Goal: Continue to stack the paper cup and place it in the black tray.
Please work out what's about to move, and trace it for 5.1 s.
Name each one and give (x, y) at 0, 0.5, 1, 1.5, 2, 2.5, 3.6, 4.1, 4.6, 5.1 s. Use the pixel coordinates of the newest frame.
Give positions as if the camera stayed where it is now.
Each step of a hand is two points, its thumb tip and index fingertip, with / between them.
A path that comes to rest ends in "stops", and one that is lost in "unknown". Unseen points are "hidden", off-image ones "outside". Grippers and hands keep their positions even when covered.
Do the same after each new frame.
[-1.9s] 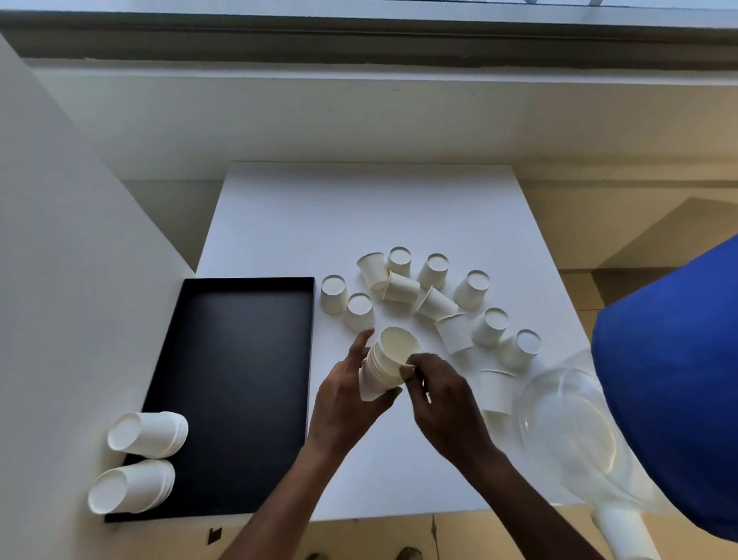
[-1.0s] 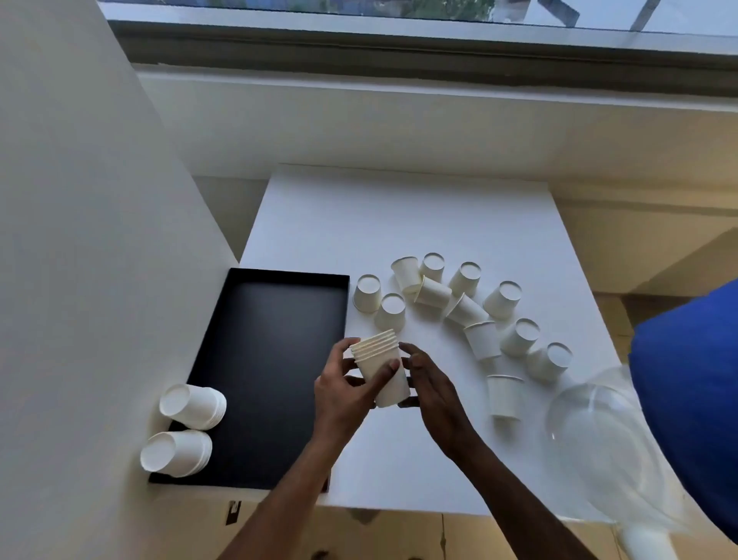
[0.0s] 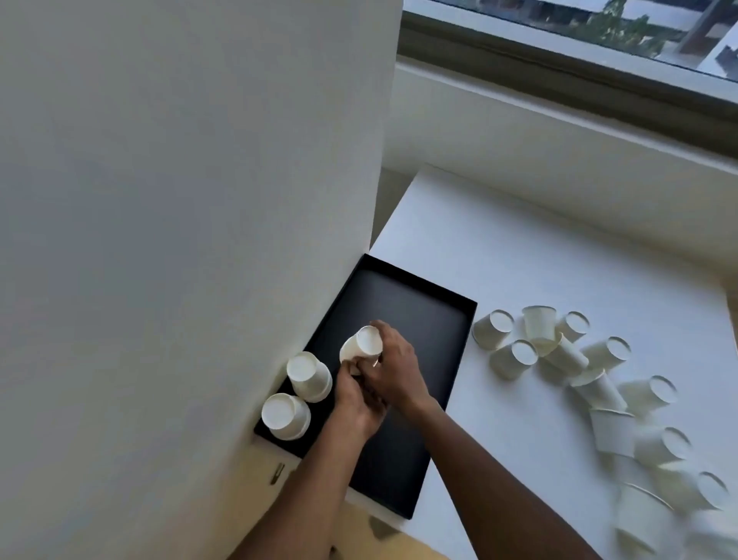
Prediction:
stack of white paper cups: (362, 345) (337, 343) (328, 339) stops
white paper cup: (513, 358) (513, 358) (513, 358) (513, 358) (513, 358) (514, 388) (536, 426) (528, 429) (530, 439) (516, 428)
white paper cup: (643, 516) (643, 516) (643, 516) (643, 516) (643, 516) (643, 516) (633, 498) (628, 424) (565, 438) (549, 425)
white paper cup: (613, 432) (613, 432) (613, 432) (613, 432) (613, 432) (613, 432) (613, 432) (613, 432) (613, 432) (587, 444)
left hand: (359, 358)/(383, 352) (349, 368)/(370, 358) (359, 362)/(376, 363) (457, 340)/(460, 345) (520, 355)/(517, 337) (515, 356)/(510, 373) (565, 458)/(556, 413) (562, 461)/(550, 410) (563, 466)/(555, 406) (548, 454)/(535, 394)
right hand: (360, 362)/(370, 327) (344, 357)/(343, 333) (368, 366)/(367, 343) (481, 363)/(482, 356) (536, 375)/(546, 356) (542, 414)/(541, 383) (615, 496)/(641, 491) (619, 445)/(636, 452) (612, 438)/(630, 425) (578, 443)/(603, 435)

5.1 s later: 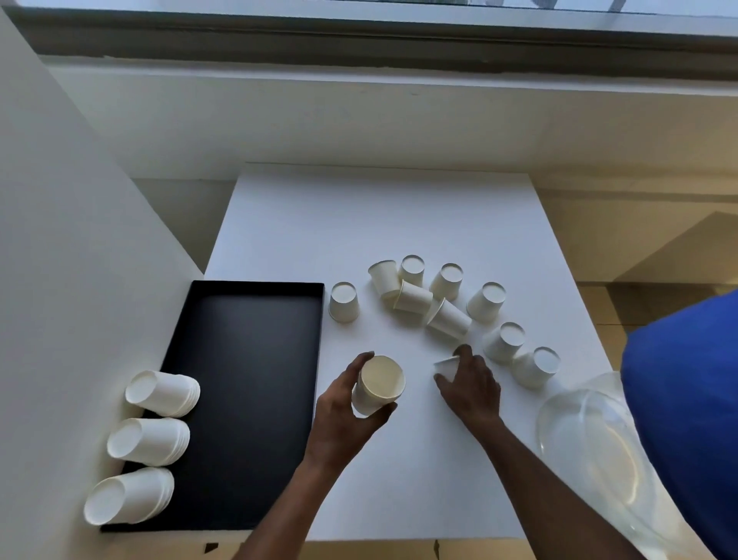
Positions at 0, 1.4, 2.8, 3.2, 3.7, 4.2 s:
white paper cup: (375, 389) (429, 371) (416, 380) (420, 387) (393, 373) (372, 369)
white paper cup: (449, 369) (435, 357) hidden hidden hidden hidden
white paper cup: (344, 301) (350, 305) (416, 359) (425, 360) (397, 358) (379, 355)
white paper cup: (449, 320) (449, 320) (449, 320) (449, 320) (450, 319) (438, 349)
left hand: (393, 404)/(368, 354) (348, 319)/(355, 288) (427, 380)/(412, 359) (416, 396)/(412, 343) (412, 393)/(384, 338) (391, 384)/(366, 335)
right hand: (437, 374)/(456, 357) (412, 375)/(444, 343) (396, 394)/(433, 344) (406, 385)/(431, 354) (430, 338)/(440, 321) (430, 355)/(442, 331)

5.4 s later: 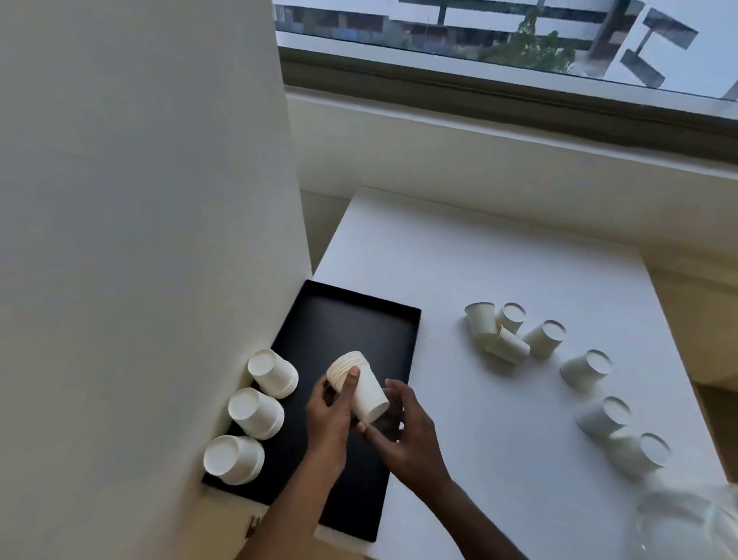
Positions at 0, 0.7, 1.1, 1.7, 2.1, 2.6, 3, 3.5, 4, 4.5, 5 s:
white paper cup: (359, 387) (323, 375) (316, 377) (313, 380) stops
white paper cup: (507, 345) (507, 345) (507, 345) (507, 345) (507, 345) (507, 345) (507, 345) (507, 345) (487, 362) (455, 339) (440, 351)
left hand: (355, 370)/(349, 370) (322, 396)/(334, 390) (317, 401)/(328, 387) (313, 406)/(321, 395) (340, 397)/(348, 398) (438, 371)/(441, 376) (489, 364)/(488, 368) (473, 359)/(475, 363) (481, 366)/(470, 363) (485, 343)/(460, 339) (466, 361)/(442, 349)
right hand: (361, 428)/(382, 385) (316, 390)/(326, 352) (307, 386)/(317, 347) (311, 397)/(325, 346) (346, 397)/(365, 361) (477, 385)/(483, 378) (541, 393)/(542, 396) (515, 370)/(531, 348) (487, 376)/(505, 366) (473, 375)/(482, 351) (471, 332)/(485, 304)

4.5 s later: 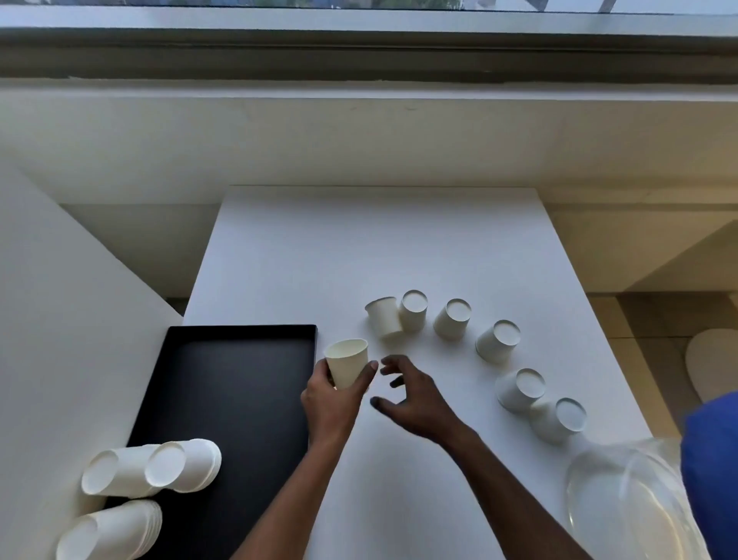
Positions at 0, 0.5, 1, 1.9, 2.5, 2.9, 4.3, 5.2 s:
white paper cup: (347, 361) (333, 381) (354, 389) (384, 415) (389, 436) (392, 446) (393, 443) (386, 433)
white paper cup: (384, 316) (380, 321) (384, 342) (389, 401) (396, 424) hidden hidden hidden
white paper cup: (559, 419) (559, 419) (559, 419) (558, 422) (431, 394) (406, 423) hidden hidden
white paper cup: (522, 389) (522, 389) (522, 389) (522, 389) (522, 389) (522, 389) (421, 402) (396, 419)
left hand: (375, 363)/(349, 363) (359, 389)/(332, 380) (378, 405)/(348, 367) (408, 435)/(375, 379) (417, 457)/(385, 395) (426, 469)/(384, 384) (427, 459)/(400, 395) (412, 457)/(379, 392)
right hand: (373, 400)/(381, 365) (374, 338)/(383, 301) (374, 355)/(393, 347) (538, 434)/(554, 410) (429, 419)/(464, 394) (393, 457)/(405, 402) (409, 436)/(438, 368) (482, 361)/(499, 322)

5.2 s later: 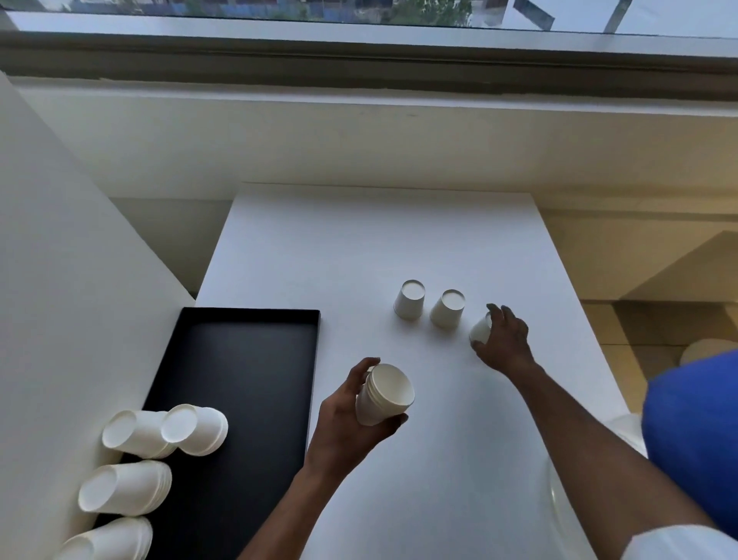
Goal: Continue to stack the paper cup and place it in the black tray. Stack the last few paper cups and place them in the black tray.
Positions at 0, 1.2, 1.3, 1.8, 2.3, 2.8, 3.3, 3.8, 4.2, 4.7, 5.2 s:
white paper cup: (382, 396) (363, 404) (356, 401) (275, 431) (206, 472) (207, 478) (194, 473) (183, 478) stops
white paper cup: (483, 330) (378, 383) (359, 389) (253, 415) hidden hidden hidden hidden hidden hidden hidden
left hand: (405, 418)/(377, 361) (391, 420)/(351, 353) (381, 421)/(339, 355) (288, 436)/(246, 403) (171, 460)/(202, 460) (180, 485)/(218, 478) (178, 484)/(207, 475) (250, 483)/(262, 479) (348, 383)/(355, 388) (423, 324)/(414, 310) (421, 303)/(417, 265)
right hand: (473, 346)/(490, 311) (375, 397)/(382, 358) (363, 408)/(364, 370) (304, 416)/(294, 391) (187, 524)/(204, 463) (179, 509)/(189, 457) (189, 504)/(192, 475) (261, 471)/(264, 448) (366, 397)/(366, 386) (448, 335)/(456, 328) (449, 314)/(467, 286)

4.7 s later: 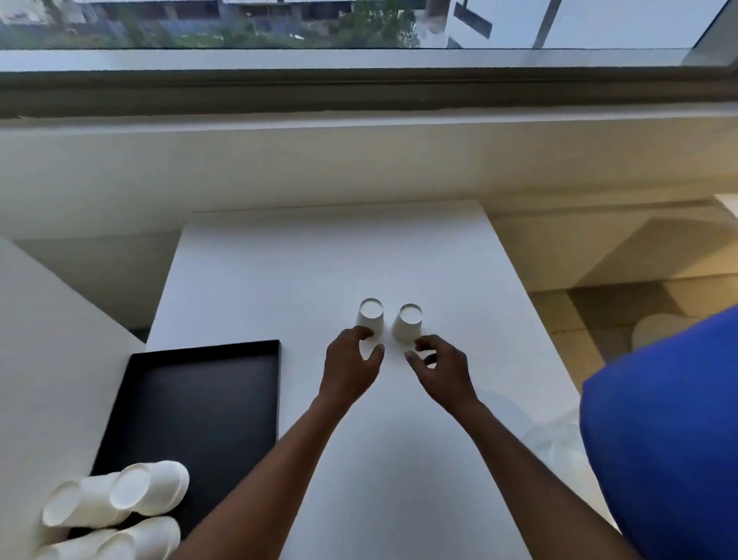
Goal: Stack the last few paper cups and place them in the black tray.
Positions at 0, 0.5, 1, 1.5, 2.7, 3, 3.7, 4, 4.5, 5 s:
white paper cup: (370, 316) (376, 314) (378, 349) (366, 435) (359, 443) (358, 447) (374, 449) (386, 459) (373, 522) outside
white paper cup: (408, 322) (410, 320) (402, 353) (399, 434) (399, 413) (395, 396) (380, 434) (391, 445) (380, 509) outside
left hand: (381, 347)/(372, 334) (380, 324)/(373, 286) (374, 351)/(383, 324) (368, 444)/(375, 407) (378, 482)/(342, 421) (370, 490)/(344, 428) (390, 481)/(356, 423) (414, 491)/(369, 427) outside/(357, 490) outside
right hand: (407, 355)/(415, 347) (408, 331)/(423, 301) (404, 365)/(402, 331) (400, 449)/(394, 407) (391, 434)/(413, 421) (383, 434)/(412, 385) (377, 456)/(394, 400) (398, 456)/(396, 418) (389, 539)/(389, 478) outside

